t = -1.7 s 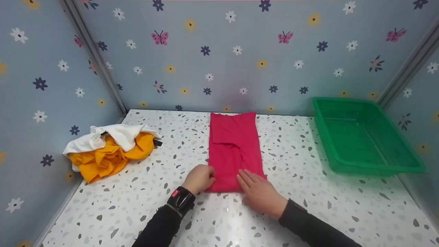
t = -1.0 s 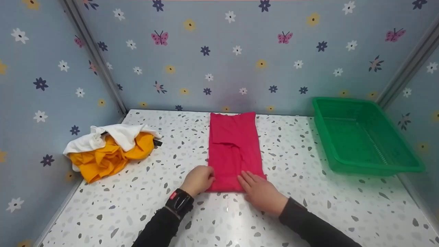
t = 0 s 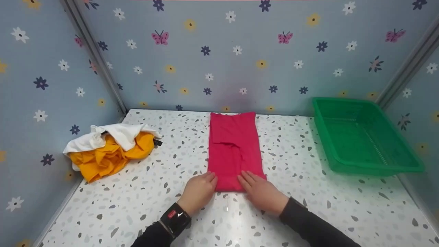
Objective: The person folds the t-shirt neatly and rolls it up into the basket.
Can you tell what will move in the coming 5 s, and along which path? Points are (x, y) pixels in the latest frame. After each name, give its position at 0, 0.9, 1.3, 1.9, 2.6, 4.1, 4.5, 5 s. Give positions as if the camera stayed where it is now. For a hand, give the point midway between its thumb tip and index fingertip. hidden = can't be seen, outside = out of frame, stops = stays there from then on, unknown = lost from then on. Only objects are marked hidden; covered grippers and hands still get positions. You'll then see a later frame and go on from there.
left hand: (210, 177) (207, 180) (206, 183) (208, 186) (208, 177) (207, 174) (210, 176) (207, 179)
right hand: (236, 183) (240, 175) (241, 179) (247, 189) (247, 178) (235, 181) stops

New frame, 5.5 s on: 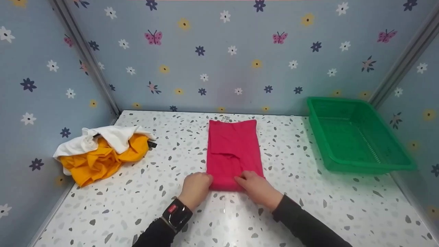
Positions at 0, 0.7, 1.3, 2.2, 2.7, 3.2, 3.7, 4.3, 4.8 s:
pink t-shirt: (234, 156) (235, 161) (235, 161) (235, 160) (235, 160) (235, 160) (235, 160) (236, 161) (236, 166)
left hand: (203, 181) (202, 188) (204, 181) (203, 179) (204, 179) (211, 177) (210, 181) (209, 184) (208, 189)
right hand: (232, 180) (238, 185) (240, 180) (233, 179) (234, 185) (235, 183) (235, 180) (235, 181) (239, 187)

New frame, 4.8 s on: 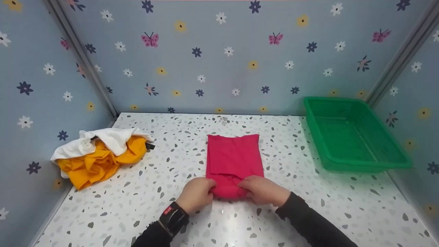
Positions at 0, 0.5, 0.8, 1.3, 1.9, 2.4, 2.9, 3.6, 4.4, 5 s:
left hand: (206, 190) (208, 182) (208, 180) (208, 181) (208, 181) (210, 179) (208, 184) (207, 185) (209, 180) (211, 179)
right hand: (237, 188) (238, 181) (239, 179) (235, 179) (236, 185) (235, 184) (235, 181) (238, 184) (241, 179) (240, 176)

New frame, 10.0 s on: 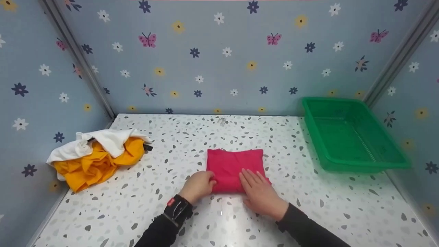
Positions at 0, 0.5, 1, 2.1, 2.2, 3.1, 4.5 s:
left hand: (211, 179) (210, 179) (211, 179) (209, 188) (208, 190) (212, 182) (211, 182)

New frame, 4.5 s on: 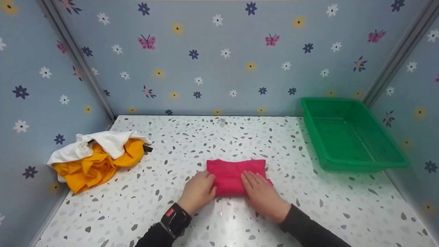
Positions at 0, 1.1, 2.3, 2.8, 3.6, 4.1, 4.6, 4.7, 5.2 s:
pink t-shirt: (235, 178) (234, 177) (236, 185) (236, 185) (236, 184) (236, 183) (235, 183) (236, 184) (235, 188)

